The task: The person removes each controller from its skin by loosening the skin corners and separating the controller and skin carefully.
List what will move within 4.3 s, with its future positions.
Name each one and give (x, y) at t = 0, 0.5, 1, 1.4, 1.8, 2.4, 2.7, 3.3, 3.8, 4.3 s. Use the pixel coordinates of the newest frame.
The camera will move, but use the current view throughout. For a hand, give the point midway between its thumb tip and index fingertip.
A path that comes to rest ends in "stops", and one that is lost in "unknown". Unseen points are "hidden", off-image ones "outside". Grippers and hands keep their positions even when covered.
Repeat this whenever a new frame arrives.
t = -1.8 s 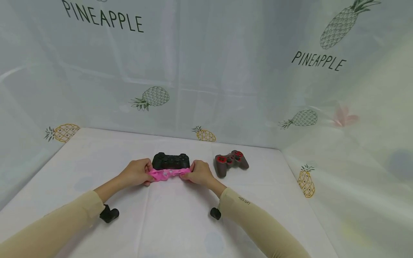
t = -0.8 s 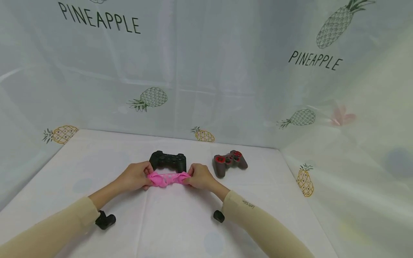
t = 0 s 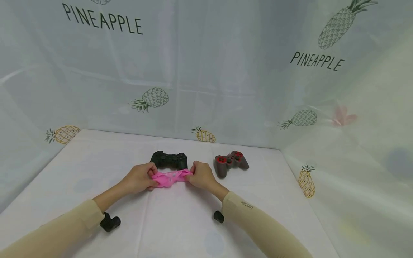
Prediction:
pink silicone controller skin: (170, 178) (171, 181) (173, 183) (174, 185) (174, 185) (173, 185) (174, 185) (173, 186) stops
right hand: (188, 178) (188, 183) stops

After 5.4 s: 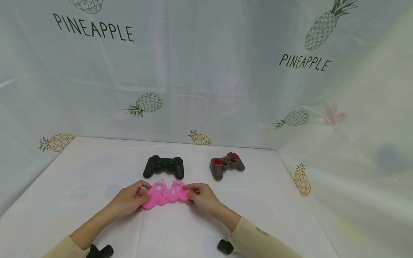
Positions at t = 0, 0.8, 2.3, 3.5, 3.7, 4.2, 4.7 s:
pink silicone controller skin: (165, 194) (164, 195) (154, 197) stops
left hand: (150, 196) (148, 198) (134, 193) (146, 168) (144, 169) (138, 170) (154, 159)
right hand: (185, 195) (186, 195) (175, 200) (180, 169) (178, 169) (173, 170) (192, 163)

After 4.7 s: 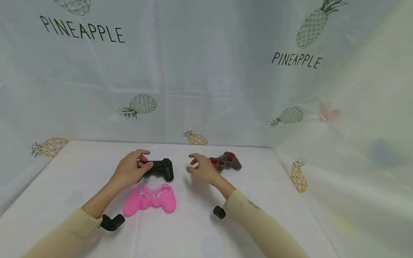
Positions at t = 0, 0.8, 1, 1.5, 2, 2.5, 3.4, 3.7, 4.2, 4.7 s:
red game controller: (225, 161) (225, 161) (223, 162) (222, 162) (222, 162) (222, 162) (225, 164) (228, 165) (230, 172) (218, 177)
translucent gray controller skin: (225, 162) (225, 162) (222, 164) (222, 164) (221, 164) (222, 164) (225, 166) (228, 167) (230, 174) (218, 179)
left hand: (149, 160) (208, 165) (211, 163) (212, 163) (212, 163) (212, 163) (216, 164) (218, 165) (220, 171) (206, 174)
right hand: (188, 163) (232, 150) (233, 151) (232, 153) (231, 154) (232, 154) (237, 157) (239, 159) (244, 169) (232, 175)

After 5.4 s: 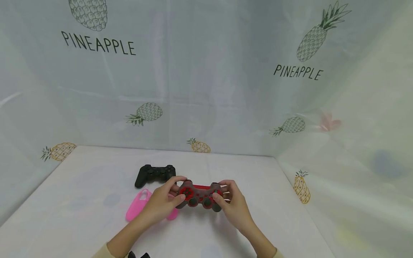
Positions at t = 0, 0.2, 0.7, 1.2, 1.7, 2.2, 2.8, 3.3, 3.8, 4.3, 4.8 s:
red game controller: (201, 193) (196, 195) (194, 197) (194, 196) (197, 199) (198, 203) (199, 202) (200, 204) (201, 208) (205, 215) (207, 220)
translucent gray controller skin: (201, 196) (196, 198) (194, 199) (194, 199) (197, 202) (198, 207) (199, 207) (200, 209) (203, 213) (209, 221) (211, 226)
left hand: (186, 191) (181, 192) (178, 194) (181, 193) (183, 198) (187, 202) (189, 203) (189, 205) (191, 206) (196, 209) (201, 213)
right hand: (216, 193) (211, 194) (209, 195) (209, 194) (211, 197) (210, 198) (212, 201) (210, 203) (216, 204) (220, 213) (222, 221)

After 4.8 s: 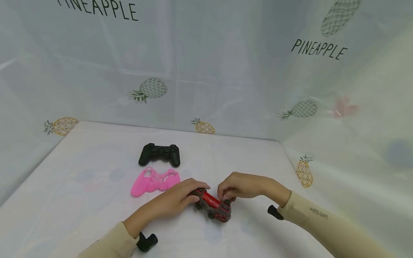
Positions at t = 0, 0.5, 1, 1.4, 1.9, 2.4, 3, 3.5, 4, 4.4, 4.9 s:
red game controller: (210, 203) (211, 203) (212, 200) (215, 200) (215, 201) (215, 200) (217, 198) (217, 197) (218, 191) stops
translucent gray controller skin: (214, 209) (215, 209) (216, 206) (219, 205) (219, 206) (220, 204) (221, 203) (221, 202) (221, 194) stops
left hand: (205, 196) (206, 202) (206, 200) (209, 201) (210, 202) (209, 200) (211, 199) (212, 197) (214, 191) stops
right hand: (225, 204) (224, 205) (224, 197) (229, 195) (232, 196) (239, 200) (240, 204) (238, 201) (234, 190) (233, 187) (232, 186)

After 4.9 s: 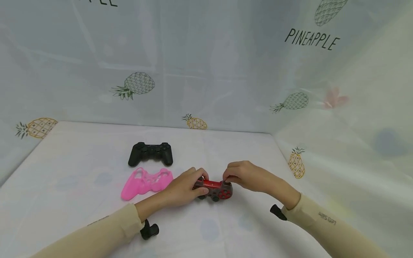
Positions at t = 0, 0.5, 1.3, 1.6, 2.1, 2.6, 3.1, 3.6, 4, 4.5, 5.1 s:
translucent gray controller skin: (216, 191) (216, 192) (217, 190) (217, 190) (218, 191) (219, 191) (219, 191) (219, 190) (220, 191) (217, 190) (205, 186)
right hand: (227, 184) (230, 184) (238, 194) (238, 193) (236, 191) (235, 191) (242, 194) (240, 201) (238, 200) (230, 180) (214, 181)

